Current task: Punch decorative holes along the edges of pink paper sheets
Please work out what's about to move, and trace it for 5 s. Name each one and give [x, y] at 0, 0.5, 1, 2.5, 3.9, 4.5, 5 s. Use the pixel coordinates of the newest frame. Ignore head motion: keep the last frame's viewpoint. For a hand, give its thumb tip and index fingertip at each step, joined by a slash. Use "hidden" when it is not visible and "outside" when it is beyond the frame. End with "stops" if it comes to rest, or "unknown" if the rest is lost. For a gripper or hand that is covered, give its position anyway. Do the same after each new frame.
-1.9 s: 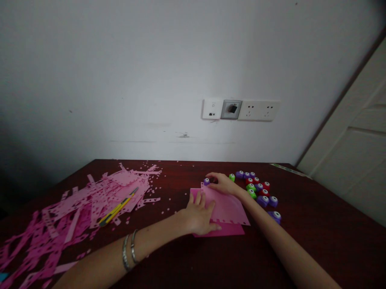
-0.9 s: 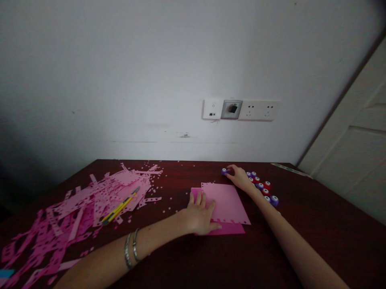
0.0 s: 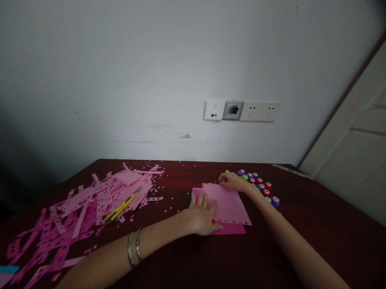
light pink punched paper sheet: [226, 204] [225, 204] [214, 168] [211, 163] [211, 171] [214, 174] [205, 176]
right hand: [223, 183]/[219, 183] [224, 181]/[224, 185] [229, 163]/[230, 164] [226, 163]/[228, 165] [212, 167]/[209, 172] [212, 173]/[212, 178] [214, 175]/[213, 180]

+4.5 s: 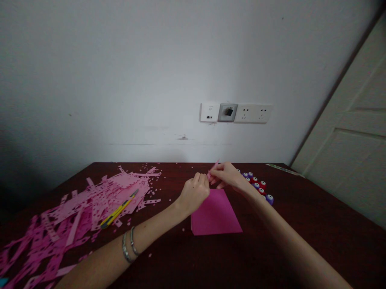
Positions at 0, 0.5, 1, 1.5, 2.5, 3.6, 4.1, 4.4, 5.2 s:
light pink punched paper sheet: [211, 174] [202, 177] [201, 177] [202, 182] [205, 181] [205, 187] [213, 165] [211, 161] [196, 172]
left hand: [204, 184]/[206, 181] [209, 174]/[207, 180] [206, 178]/[207, 182] [208, 177]/[207, 180] [207, 173]/[207, 176] [190, 168]/[190, 169] unknown
right hand: [209, 174]/[209, 178] [211, 176]/[210, 181] [210, 178]/[209, 182] [210, 178]/[210, 182] [208, 175]/[207, 179] [211, 174]/[211, 177] [226, 165]/[225, 167] [228, 161]/[225, 163] [209, 186]/[206, 184]

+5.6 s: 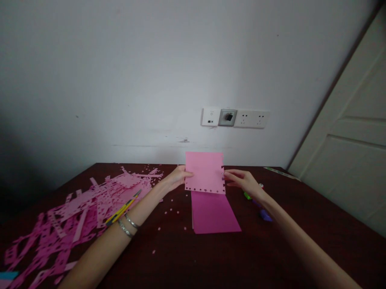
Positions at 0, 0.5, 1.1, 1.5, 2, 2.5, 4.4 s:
light pink punched paper sheet: [204, 172] [211, 175] [210, 182] [210, 187] [213, 209] stops
left hand: [195, 175]/[198, 170] [193, 173]/[195, 171] [192, 179]/[192, 180] [192, 184]/[192, 184] [192, 200]/[185, 201] [194, 194]/[192, 192] [129, 161]/[129, 159]
right hand: [226, 174]/[222, 173] [229, 175]/[227, 175] [229, 180]/[227, 181] [233, 185]/[229, 187] [226, 198]/[227, 200] [227, 203]/[228, 203] [197, 182]/[190, 180]

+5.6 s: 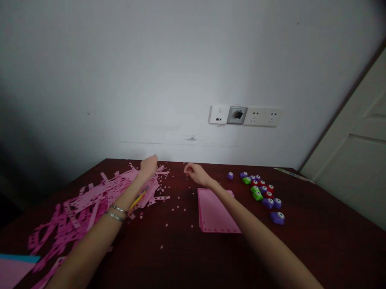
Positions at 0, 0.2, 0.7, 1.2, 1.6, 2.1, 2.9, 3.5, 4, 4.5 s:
purple craft punch: [230, 176] [230, 176] [230, 176] [230, 176] [230, 176] [230, 176] [230, 176] [230, 176] [230, 173] [227, 168]
purple craft punch: [277, 218] [277, 218] [277, 218] [277, 218] [277, 218] [277, 218] [277, 218] [277, 218] [266, 205] [256, 193]
left hand: [160, 167]/[161, 165] [140, 155]/[139, 151] [199, 178]/[200, 179] [210, 186]/[210, 187] [207, 185]/[209, 188] [143, 158]/[143, 156] [127, 155]/[118, 148] [168, 151]/[160, 140] [235, 181]/[228, 174] [227, 170]/[227, 171]
right hand: [192, 173]/[188, 174] [177, 176]/[168, 176] [213, 182]/[211, 183] [212, 184]/[211, 186] [215, 185]/[211, 184] [180, 176]/[177, 177] [142, 188]/[139, 176] [187, 182]/[184, 161] unknown

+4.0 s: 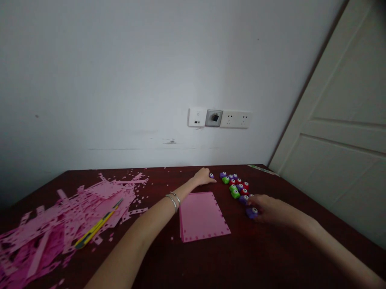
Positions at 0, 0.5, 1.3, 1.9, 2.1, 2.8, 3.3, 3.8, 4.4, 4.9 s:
purple craft punch: [211, 176] [208, 171] [179, 170] stops
purple craft punch: [244, 204] [234, 194] [194, 172] [188, 171] stops
green craft punch: [226, 180] [226, 180] [226, 180] [226, 180] [226, 180] [226, 178] [202, 171] [172, 176] [177, 170] [177, 170]
green craft punch: [235, 193] [235, 193] [235, 193] [235, 193] [235, 193] [236, 192] [218, 170] [198, 176] [194, 174] [192, 172]
left hand: [216, 183]/[209, 176] [207, 173]/[208, 174] [181, 173]/[178, 173] [188, 167]/[187, 160] [211, 175]/[210, 171] [230, 181]/[226, 182] [200, 168]/[204, 173] [176, 178]/[172, 180] [200, 172]/[197, 168] [226, 179]/[223, 175]

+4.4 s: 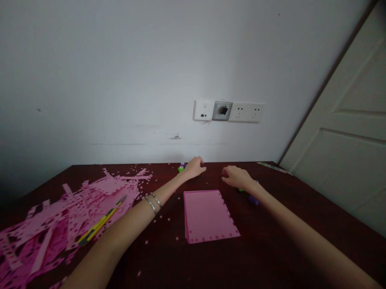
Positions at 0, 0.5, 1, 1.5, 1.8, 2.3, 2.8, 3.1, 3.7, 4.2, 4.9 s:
green craft punch: [241, 189] [242, 187] [234, 174] [211, 176] [200, 172] stops
purple craft punch: [231, 172] [230, 171] [216, 163] [183, 174] [186, 170] stops
red craft punch: [240, 181] [240, 181] [240, 181] [240, 181] [240, 181] [240, 181] [237, 177] [224, 164] [194, 168] [184, 169] [184, 170]
red craft punch: [256, 184] [256, 184] [256, 184] [256, 184] [256, 184] [254, 181] [252, 178] [241, 169] [225, 167] [210, 174] [209, 181]
left hand: [206, 169]/[203, 165] [234, 177]/[230, 172] [213, 161]/[219, 168] [186, 179]/[183, 178] [187, 174]/[185, 172] [220, 176]/[217, 175] [242, 181]/[237, 180] [221, 164]/[225, 169] [192, 169]/[193, 173] [185, 171]/[182, 174] [183, 173]/[181, 172]
right hand: [223, 178]/[223, 175] [246, 190]/[235, 176] [237, 174]/[233, 164] [210, 178]/[213, 166] [198, 176]/[200, 164] [248, 175]/[247, 175] [246, 180]/[252, 182] [243, 170]/[241, 174] [226, 166]/[221, 170] [214, 173]/[212, 178] [213, 179]/[210, 185]

